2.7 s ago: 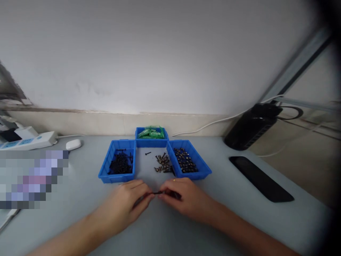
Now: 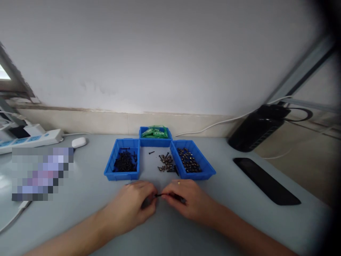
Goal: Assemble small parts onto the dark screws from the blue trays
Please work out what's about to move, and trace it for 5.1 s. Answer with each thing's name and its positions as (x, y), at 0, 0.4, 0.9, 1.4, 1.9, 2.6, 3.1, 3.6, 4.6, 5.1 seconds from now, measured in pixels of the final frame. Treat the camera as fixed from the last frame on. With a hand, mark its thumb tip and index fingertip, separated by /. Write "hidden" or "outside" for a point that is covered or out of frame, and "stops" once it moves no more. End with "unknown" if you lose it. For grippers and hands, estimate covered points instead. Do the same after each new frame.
left hand: (152, 199)/(153, 204) (158, 203)/(159, 203) (157, 200)/(153, 203) (156, 200)/(156, 202) (153, 198)/(150, 202) (154, 196)/(152, 200) (156, 200)/(158, 200) (156, 199)/(154, 201) (154, 197)/(156, 195) (153, 203)/(155, 206)
right hand: (164, 197)/(162, 199) (161, 200)/(164, 208) (161, 200)/(162, 203) (163, 201)/(165, 204) (164, 197)/(161, 196) (168, 201)/(166, 202) (162, 203)/(162, 197) (163, 196)/(161, 198) (163, 194)/(160, 196) (163, 203)/(159, 203)

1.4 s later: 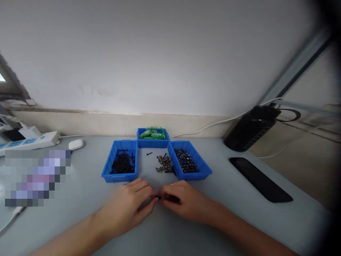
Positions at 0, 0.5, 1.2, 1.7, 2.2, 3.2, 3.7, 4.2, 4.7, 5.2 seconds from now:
left hand: (154, 201)/(155, 203) (151, 200)/(149, 204) (153, 198)/(151, 202) (154, 201)/(157, 202) (154, 200)/(152, 203) (152, 198)/(154, 197) (151, 204)/(154, 207) (153, 199)/(155, 199) (151, 198)/(153, 199) (147, 203)/(148, 206)
right hand: (162, 202)/(163, 205) (163, 198)/(160, 197) (166, 202)/(164, 203) (160, 205)/(160, 198) (161, 197)/(159, 200) (161, 195)/(159, 197) (161, 204)/(157, 204) (162, 197)/(162, 200) (163, 195)/(163, 196) (162, 197)/(160, 197)

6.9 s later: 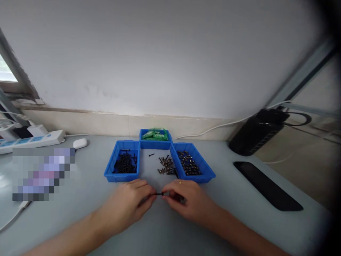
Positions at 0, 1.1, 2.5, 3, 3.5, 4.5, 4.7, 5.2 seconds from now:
dark screw: (159, 193) hidden (159, 203) (158, 202) (158, 200) (155, 202) (154, 202) (155, 199)
small shiny metal nut: hidden (157, 176) (162, 201) (160, 201) (159, 200) (155, 202) (156, 203) (153, 199)
left hand: (153, 197)/(155, 200) (150, 203)/(146, 208) (156, 205)/(152, 212) (156, 208)/(151, 216) (155, 202)/(152, 209) (150, 207)/(156, 206) (154, 205)/(156, 207) (154, 203)/(154, 203)
right hand: (165, 197)/(161, 196) (165, 187)/(156, 180) (164, 208)/(161, 204) (164, 206)/(163, 208) (161, 204)/(159, 206) (163, 201)/(161, 202) (175, 191)/(161, 191) (175, 197)/(158, 195)

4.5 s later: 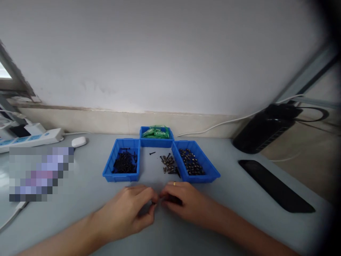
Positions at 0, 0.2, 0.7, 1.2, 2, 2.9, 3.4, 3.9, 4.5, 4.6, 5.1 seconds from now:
small shiny metal nut: (156, 203) (158, 204) (154, 199) (154, 199) (157, 199) (157, 204) (164, 204) (161, 207) (162, 204) stops
left hand: (151, 208)/(157, 207) (155, 206)/(157, 208) (155, 203)/(155, 203) (156, 202)/(156, 201) (154, 204)/(156, 202) (152, 208)/(156, 206) (158, 205)/(153, 213) (155, 204)/(155, 213) (157, 206)/(154, 215) (157, 206)/(155, 215) (154, 204)/(153, 211)
right hand: (165, 201)/(162, 203) (177, 191)/(162, 191) (177, 197)/(159, 195) (160, 204)/(161, 208) (162, 201)/(163, 207) (162, 206)/(162, 208) (168, 209)/(164, 207) (165, 212)/(161, 207) (163, 209)/(165, 210) (164, 209)/(165, 210) (163, 209)/(164, 207)

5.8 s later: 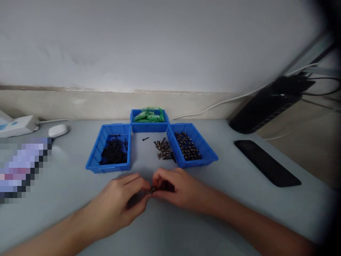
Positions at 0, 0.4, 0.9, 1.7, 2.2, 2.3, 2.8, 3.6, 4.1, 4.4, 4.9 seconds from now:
left hand: (147, 195)/(149, 199) (147, 194)/(150, 202) (148, 194)/(153, 199) (149, 194)/(153, 191) (146, 193)/(149, 190) (147, 193)/(148, 193) (148, 195)/(146, 198) (146, 193)/(144, 195) (148, 194)/(150, 192) (145, 193)/(146, 193) (145, 193)/(148, 191)
right hand: (153, 195)/(155, 190) (155, 198)/(158, 201) (156, 196)/(159, 197) (156, 192)/(155, 194) (156, 189)/(154, 189) (156, 190)/(154, 192) (158, 191)/(156, 192) (156, 189)/(155, 191) (156, 190)/(157, 194) (155, 190)/(155, 193) (157, 190)/(156, 193)

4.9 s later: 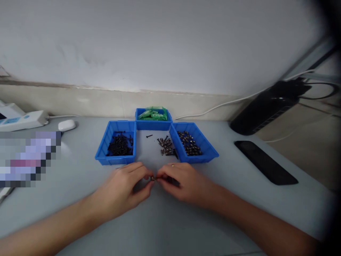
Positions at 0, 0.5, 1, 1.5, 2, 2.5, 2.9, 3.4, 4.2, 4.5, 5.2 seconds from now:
left hand: (149, 183)/(152, 182) (151, 185)/(153, 181) (150, 183)/(148, 187) (151, 181)/(150, 184) (151, 180)/(152, 182) (152, 184)/(149, 190) (150, 183)/(147, 189) (149, 181)/(149, 186) (149, 183)/(147, 188) stops

